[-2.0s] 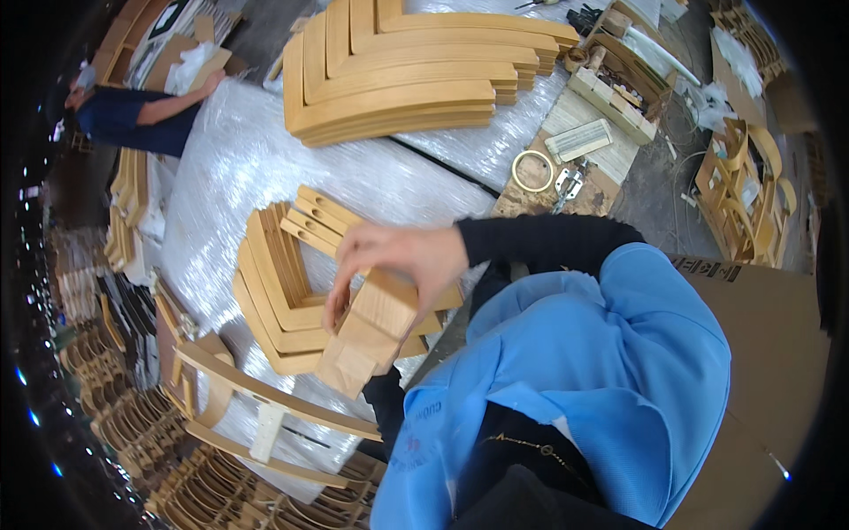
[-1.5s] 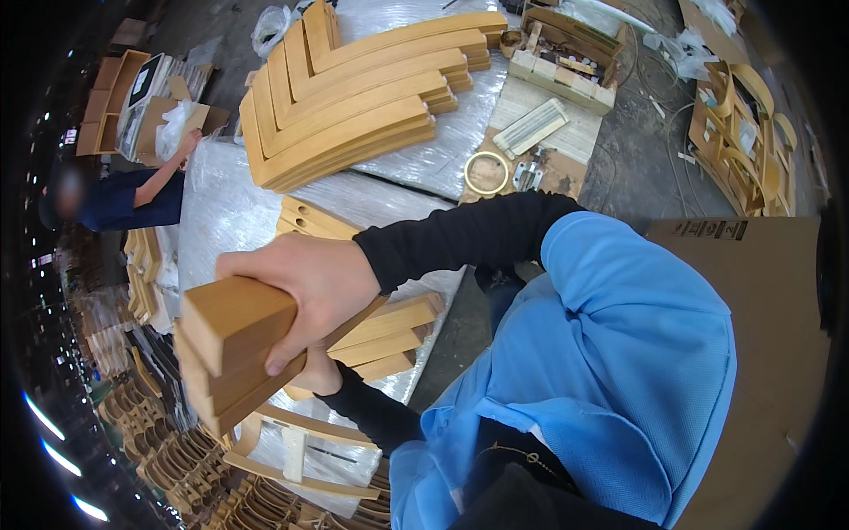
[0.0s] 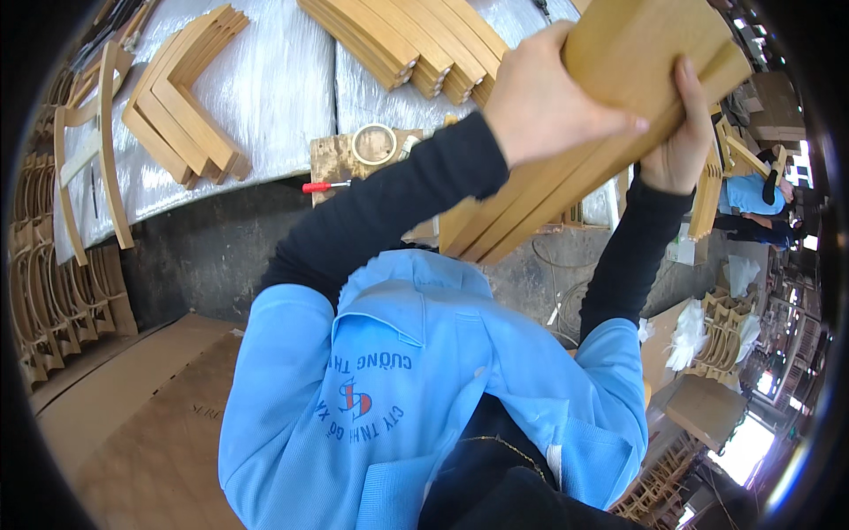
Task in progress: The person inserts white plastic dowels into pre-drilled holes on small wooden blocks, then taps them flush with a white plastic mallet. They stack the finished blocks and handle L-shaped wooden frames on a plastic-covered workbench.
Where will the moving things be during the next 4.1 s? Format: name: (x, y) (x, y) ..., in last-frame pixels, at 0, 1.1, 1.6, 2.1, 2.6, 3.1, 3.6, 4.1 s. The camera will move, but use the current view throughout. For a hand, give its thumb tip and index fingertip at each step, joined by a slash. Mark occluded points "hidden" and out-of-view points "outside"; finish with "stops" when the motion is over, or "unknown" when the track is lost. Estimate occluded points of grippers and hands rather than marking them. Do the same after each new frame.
bundle of L-shaped wooden frames: (584, 146) (557, 115) (562, 99) (606, 77) (560, 136) (550, 195) (576, 238) (557, 251)
left hand: (636, 126)/(598, 50) (613, 24)/outside outside (626, 51)/outside (601, 190)/(611, 165) (546, 258)/(540, 245) (450, 215)/(456, 187) (424, 172)/(417, 139)
right hand: (682, 73)/(671, 48) outside outside (702, 55)/outside (718, 144)/(678, 73) (690, 255)/(701, 235) (503, 267)/(474, 276) (490, 261)/(508, 256)

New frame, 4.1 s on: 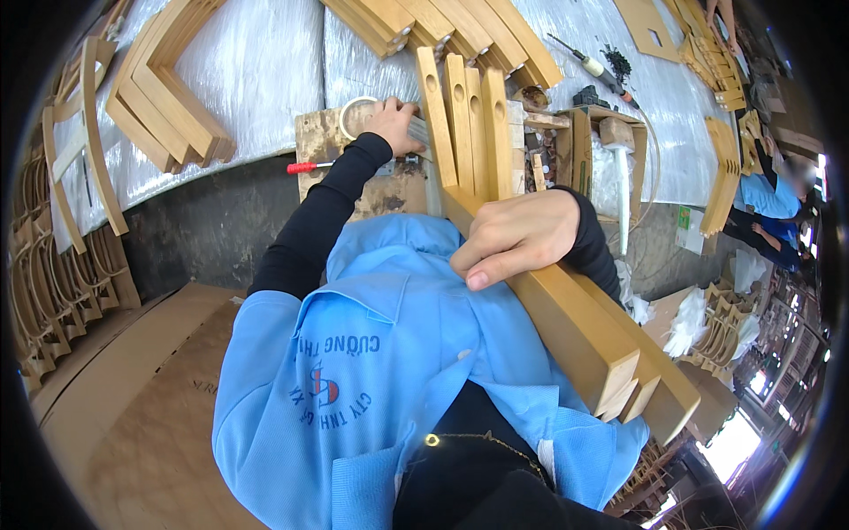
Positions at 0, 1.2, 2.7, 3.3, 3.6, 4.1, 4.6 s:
bundle of L-shaped wooden frames: (550, 278) (554, 282) (485, 224) (470, 210) (483, 205) (509, 260) (525, 265)
toggle clamp with red handle: (318, 166) hidden (362, 164) (383, 154) (417, 154) stops
pale spacer strips: (418, 131) (396, 180) (434, 165) stops
left hand: (419, 148)/(412, 112) (402, 155)/(395, 123) (307, 157)/(293, 160) (391, 131)/(376, 164) (415, 144)/(394, 163) (433, 133)/(414, 149) (416, 128)/(405, 136)
right hand: (470, 289)/(496, 273) (479, 276)/(506, 265) (509, 301)/(475, 270) (493, 294)/(451, 260) (526, 279)/(469, 244) (631, 147)/(558, 118) (602, 420)/(697, 341)

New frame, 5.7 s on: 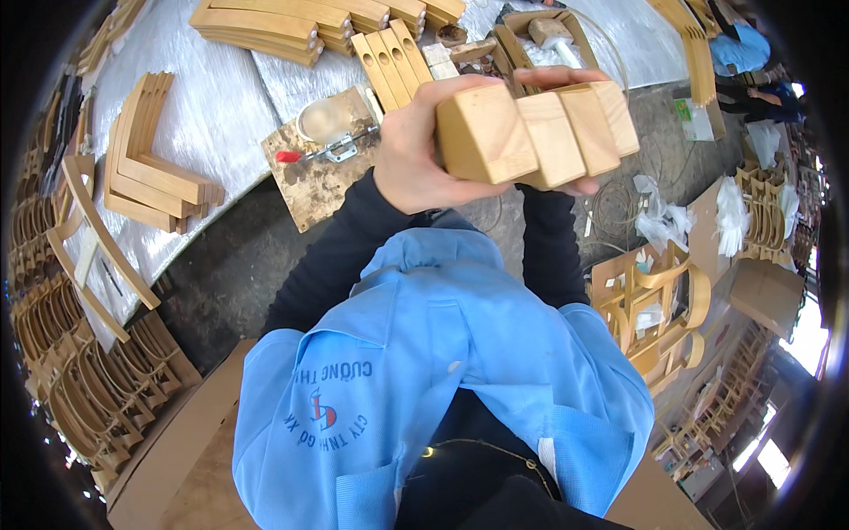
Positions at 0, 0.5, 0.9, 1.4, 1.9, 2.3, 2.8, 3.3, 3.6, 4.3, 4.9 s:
bundle of L-shaped wooden frames: (497, 126) (501, 156) (503, 155) (476, 159) (455, 157) (443, 150) (446, 139) (486, 162) (475, 140) stops
wooden-headed mallet with white handle: (557, 40) (557, 40) (557, 40) (557, 40) (557, 40) (557, 40) (557, 40) (557, 40) (557, 40) (565, 55) (692, 79)
toggle clamp with red handle: (332, 148) (332, 148) (332, 148) (332, 148) (330, 147) (365, 136) (354, 140) (345, 143) (359, 132) (343, 147) hidden
left hand: (511, 183)/(488, 82) (505, 200)/(485, 111) (515, 220)/(484, 121) (344, 170)/(297, 144) (272, 138)/(291, 129) (367, 132)/(359, 139) (419, 120)/(426, 93) (269, 134)/(257, 132) (374, 132)/(367, 126) (353, 211)/(339, 202) (581, 108)/(592, 105)
right hand: (573, 206)/(580, 76) (552, 199)/(561, 77) (577, 219)/(590, 63) (432, 218)/(543, 162) (459, 232)/(600, 180) (496, 255)/(625, 198) (477, 255)/(615, 188) (522, 244)/(631, 186) (603, 182)/(641, 121) (579, 92)/(591, 86) (685, 128)/(673, 96)

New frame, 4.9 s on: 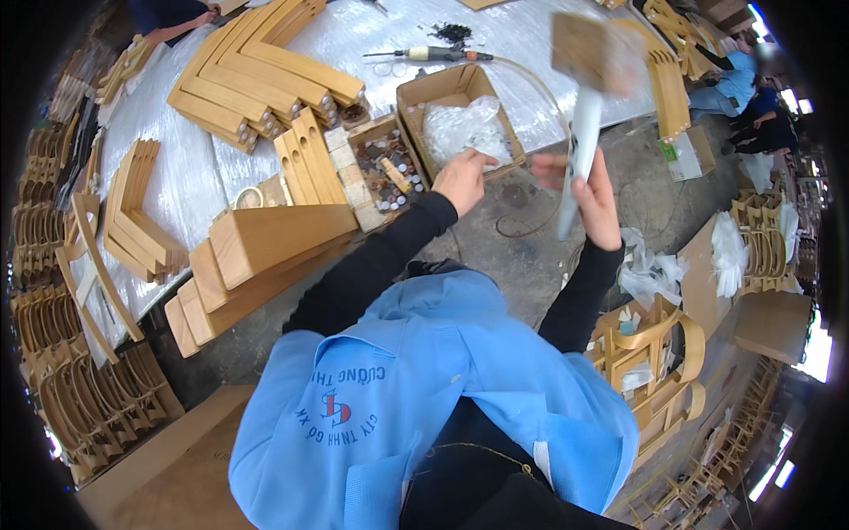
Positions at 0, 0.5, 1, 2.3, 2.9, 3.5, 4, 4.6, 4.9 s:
wooden-headed mallet with white handle: (588, 99) (631, 237) (595, 202) (179, 155) (242, 67) (204, 163) (223, 83) outside (293, 9)
small white plastic dowel cap: hidden hidden (472, 132) (145, 320) (171, 295) (176, 298) (182, 299) (159, 351) (180, 309)
left hand: (478, 171)/(492, 165) (465, 150)/(461, 149) (486, 141)/(479, 137) (157, 336)/(130, 323) (163, 311)/(167, 279) (170, 315)/(174, 285) (173, 317)/(179, 282) (150, 385)/(155, 334) (186, 326)/(171, 296)
right hand: (573, 168)/(569, 130) (607, 225)/(604, 231) (575, 204)/(572, 213) (94, 402)/(121, 220) (195, 219)/(188, 109) (259, 201)/(169, 174) (258, 134)/(202, 83) outside (292, 81)/(308, 37)

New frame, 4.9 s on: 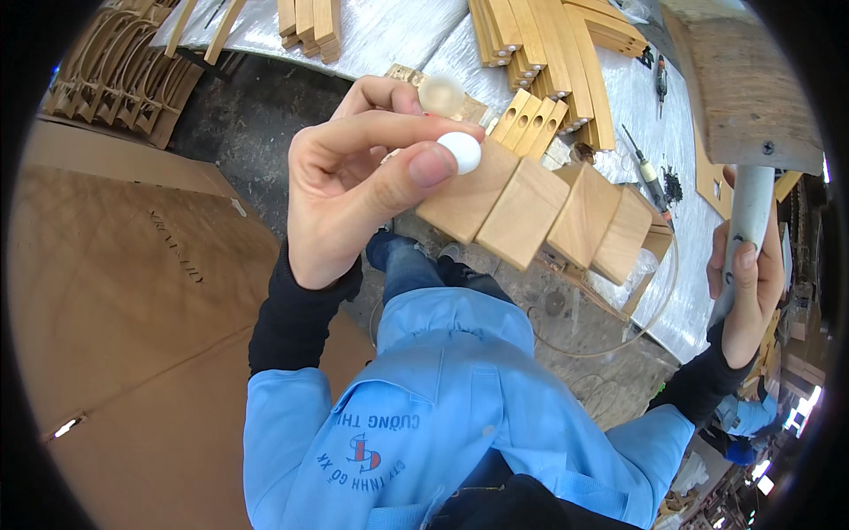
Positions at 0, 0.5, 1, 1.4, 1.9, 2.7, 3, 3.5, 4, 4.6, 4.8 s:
wooden-headed mallet with white handle: (753, 166) (725, 166) (701, 177) (709, 155) (682, 156) (767, 155) (776, 169) (766, 177) (760, 184) (735, 179) (704, 186)
small white plastic dowel cap: (459, 152) (476, 156) (474, 150) (479, 147) (485, 147) (484, 154) (479, 147) (458, 137) (478, 143) stops
left hand: (446, 179)/(458, 120) (458, 179)/(475, 128) (456, 175)/(470, 130) (460, 168)/(470, 130) (460, 171)/(463, 133) (450, 184)/(476, 103) (476, 176)/(493, 124) (438, 153)/(477, 112) (452, 158)/(487, 126) (463, 161)/(489, 124) (462, 167)/(488, 129)
right hand: (747, 242)/(732, 179) (716, 258)/(717, 197) (710, 287)/(718, 209) (730, 315)/(752, 190) (725, 310)/(736, 187) (759, 319)/(793, 191) (759, 326)/(787, 203) (749, 321)/(778, 211) (744, 321)/(778, 214) (728, 320)/(757, 218) (719, 323)/(736, 227)

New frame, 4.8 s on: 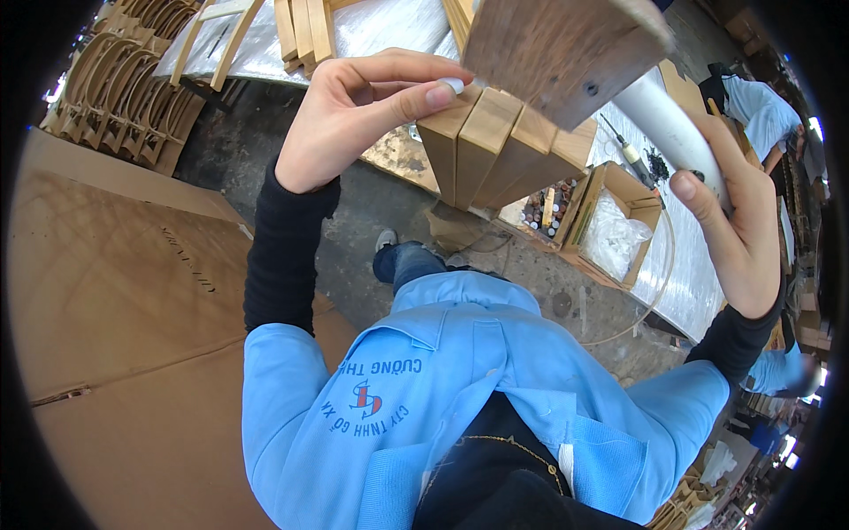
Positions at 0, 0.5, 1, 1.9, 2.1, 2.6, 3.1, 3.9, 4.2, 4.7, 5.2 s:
wooden-headed mallet with white handle: (624, 86) (604, 75) (661, 10) (707, 83) (722, 96) (717, 130) (710, 161) (665, 162) (676, 162) (610, 160) (639, 124)
small white plastic dowel cap: (452, 86) (451, 89) (458, 84) (449, 86) (455, 92) (462, 98) (469, 95) (472, 102) (474, 104) (480, 110) (485, 115)
left hand: (443, 96)/(459, 79) (439, 104)/(452, 87) (446, 137)/(479, 62) (438, 92)/(458, 82) (442, 95)/(463, 88) (445, 99)/(470, 93) (444, 95)/(470, 89) (452, 105)/(475, 90) (444, 113)/(460, 96) (448, 125)/(463, 95) (482, 212)/(515, 112)
right hand: (674, 178)/(671, 118) (664, 167)/(662, 95) (709, 112)/(703, 56) (723, 185)/(739, 112) (734, 196)/(752, 136) (715, 231)/(739, 183) (701, 267)/(736, 207) (666, 269)/(703, 212) (662, 267)/(709, 197) (632, 267)/(666, 195) (673, 240)/(706, 171)

